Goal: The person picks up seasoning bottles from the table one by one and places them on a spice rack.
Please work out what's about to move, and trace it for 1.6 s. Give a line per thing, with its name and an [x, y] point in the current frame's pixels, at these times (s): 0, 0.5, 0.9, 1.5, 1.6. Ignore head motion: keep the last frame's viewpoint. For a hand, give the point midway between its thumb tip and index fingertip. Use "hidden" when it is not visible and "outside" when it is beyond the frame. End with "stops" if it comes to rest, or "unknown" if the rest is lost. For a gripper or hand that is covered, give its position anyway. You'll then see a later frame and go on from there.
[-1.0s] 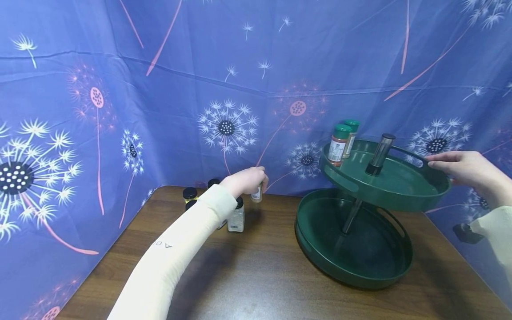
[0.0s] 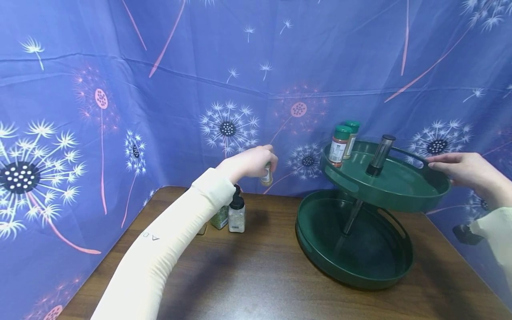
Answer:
green-capped spice bottle with tan powder: [267, 173] [274, 166] [284, 157] [305, 133] hidden
left hand: [272, 173] [281, 162] [291, 153] [313, 126] unknown

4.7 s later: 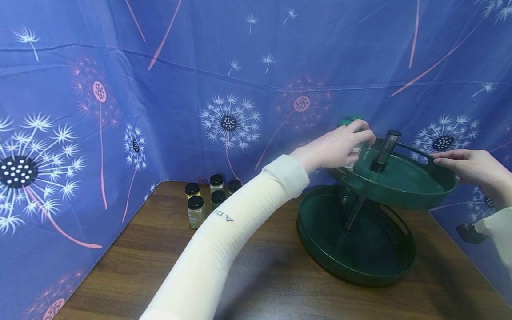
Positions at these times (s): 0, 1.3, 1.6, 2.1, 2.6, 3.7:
left hand: [375, 148] [345, 154] [329, 162] [308, 176] [290, 179] [258, 195]

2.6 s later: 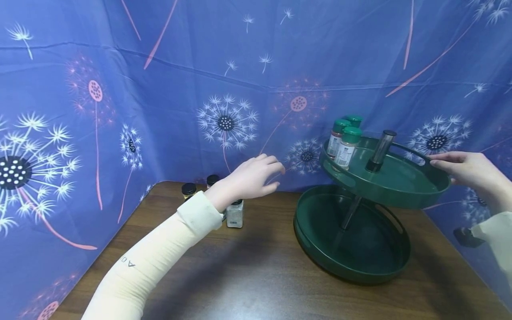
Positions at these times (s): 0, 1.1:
left hand: [287, 179] [255, 195]

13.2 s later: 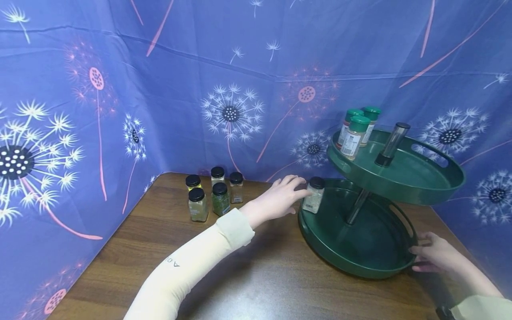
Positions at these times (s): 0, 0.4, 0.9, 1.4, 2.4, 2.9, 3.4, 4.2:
left hand: [310, 204] [293, 204] [273, 205] [253, 205] [215, 202] [212, 201] [209, 201] [210, 209]

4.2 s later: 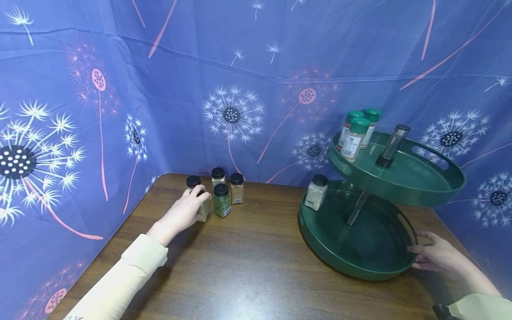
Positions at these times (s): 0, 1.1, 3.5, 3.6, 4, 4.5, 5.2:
black-capped jar of beige seasoning: [202, 208] [204, 202] [227, 166] [233, 169] [241, 169] [255, 170] [275, 175]
left hand: [210, 209] [209, 208] [234, 170] [240, 171] [251, 171] [266, 172] [287, 177]

